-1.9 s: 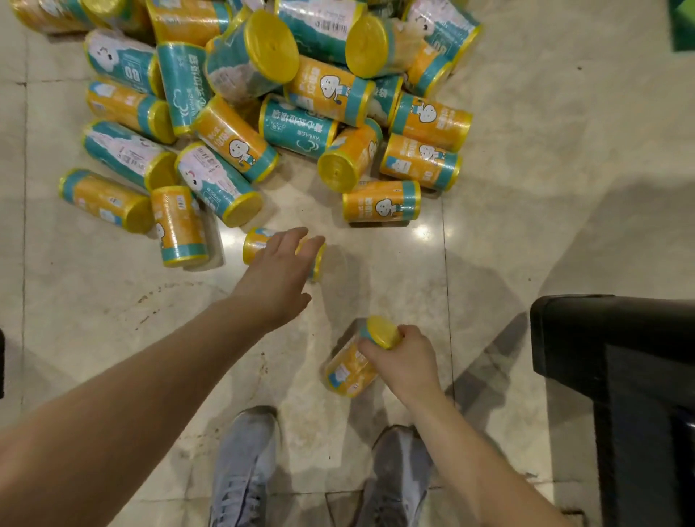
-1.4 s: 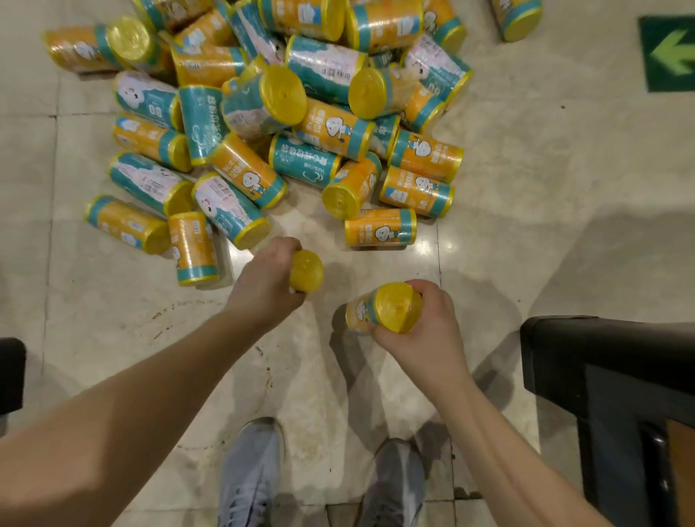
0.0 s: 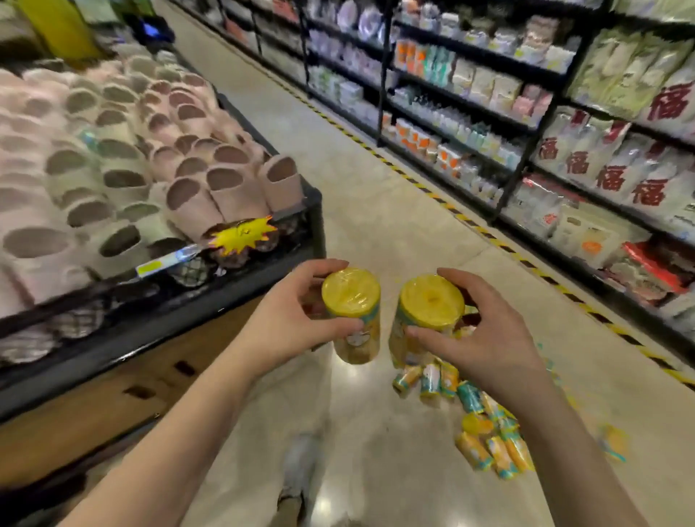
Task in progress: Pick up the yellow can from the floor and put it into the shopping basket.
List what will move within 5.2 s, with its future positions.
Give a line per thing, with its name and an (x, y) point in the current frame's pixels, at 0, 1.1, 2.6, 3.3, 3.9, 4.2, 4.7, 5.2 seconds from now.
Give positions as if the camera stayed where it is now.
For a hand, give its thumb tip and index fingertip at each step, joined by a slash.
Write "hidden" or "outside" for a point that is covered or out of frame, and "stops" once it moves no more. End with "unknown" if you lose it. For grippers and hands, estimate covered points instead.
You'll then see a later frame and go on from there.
orange can with yellow ends: (353, 313) hidden outside hidden hidden outside outside hidden
orange can with yellow ends: (424, 317) hidden outside outside outside outside outside hidden

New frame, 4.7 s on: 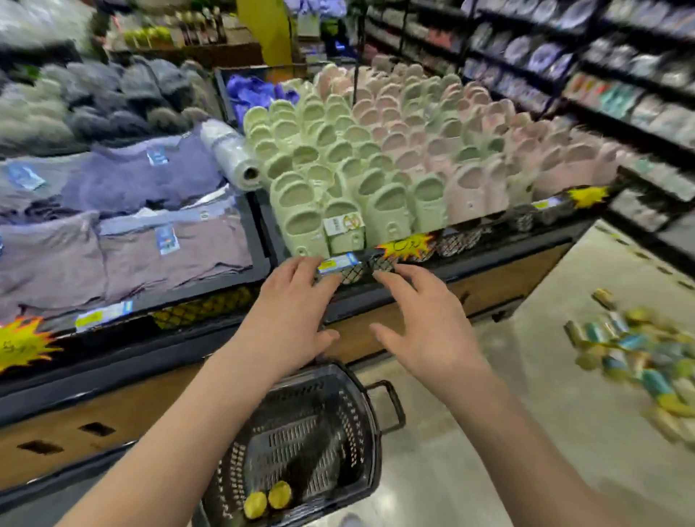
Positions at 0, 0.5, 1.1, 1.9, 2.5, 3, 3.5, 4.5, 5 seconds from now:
orange can with yellow ends: hidden hidden (590, 356) (590, 356) (590, 356) (590, 356) (614, 340) outside outside
teal can with yellow ends: hidden hidden hidden (679, 350) (679, 350) (666, 352) (670, 353) outside outside
left hand: (341, 331)/(342, 268) (599, 362)/(624, 307) outside outside (677, 314)/(674, 306) (605, 358)/(586, 347) (624, 345)/(619, 332) outside outside
right hand: (370, 325)/(378, 271) (660, 390)/(692, 342) outside outside outside (664, 359)/(677, 354) (665, 352)/(687, 358) outside outside

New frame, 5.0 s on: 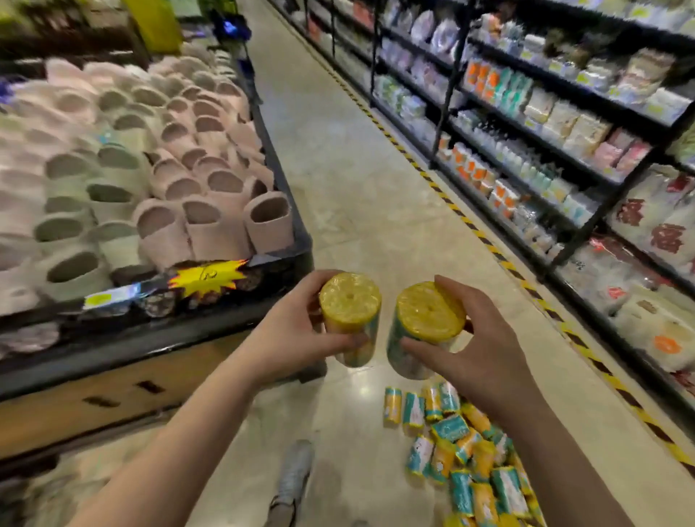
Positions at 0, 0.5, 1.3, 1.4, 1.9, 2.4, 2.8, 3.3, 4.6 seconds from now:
orange can with yellow ends: (351, 315) outside hidden hidden outside outside outside outside outside
teal can with yellow ends: (426, 326) outside hidden hidden outside outside outside outside outside
left hand: (364, 344)/(355, 282) outside unknown
right hand: (405, 347)/(433, 277) outside outside outside outside outside outside outside outside

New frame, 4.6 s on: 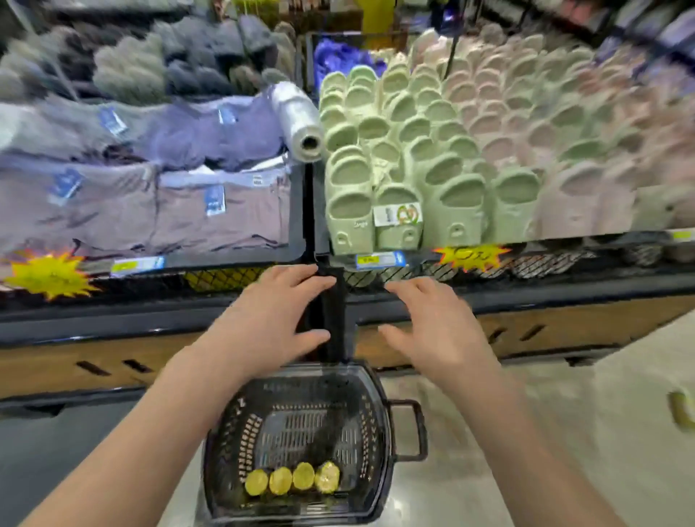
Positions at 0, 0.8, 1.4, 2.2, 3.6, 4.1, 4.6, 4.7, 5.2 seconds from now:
left hand: (329, 333)/(334, 274) outside outside outside outside outside outside outside outside
right hand: (381, 323)/(384, 280) outside outside outside outside outside outside outside outside

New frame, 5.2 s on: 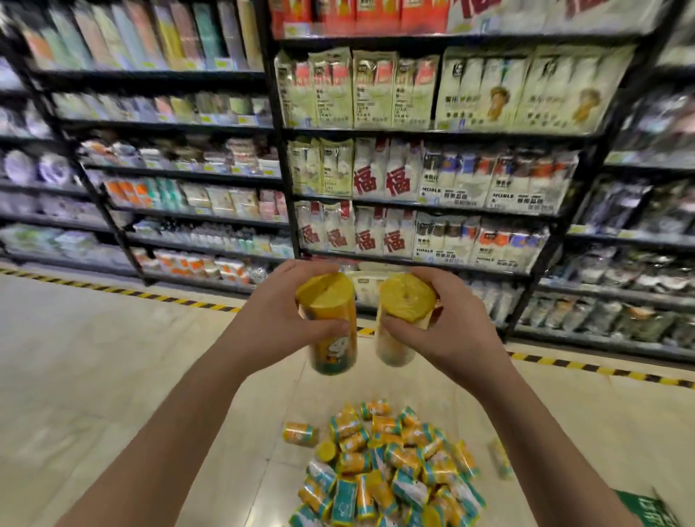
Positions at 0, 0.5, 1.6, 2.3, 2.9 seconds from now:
orange can with yellow ends: (329, 323) (285, 391) hidden hidden hidden
orange can with yellow ends: (403, 316) (353, 356) hidden hidden hidden
left hand: (347, 327)/(341, 266) (297, 384)/(268, 327) unknown
right hand: (384, 320)/(408, 269) (336, 378)/(339, 309) unknown

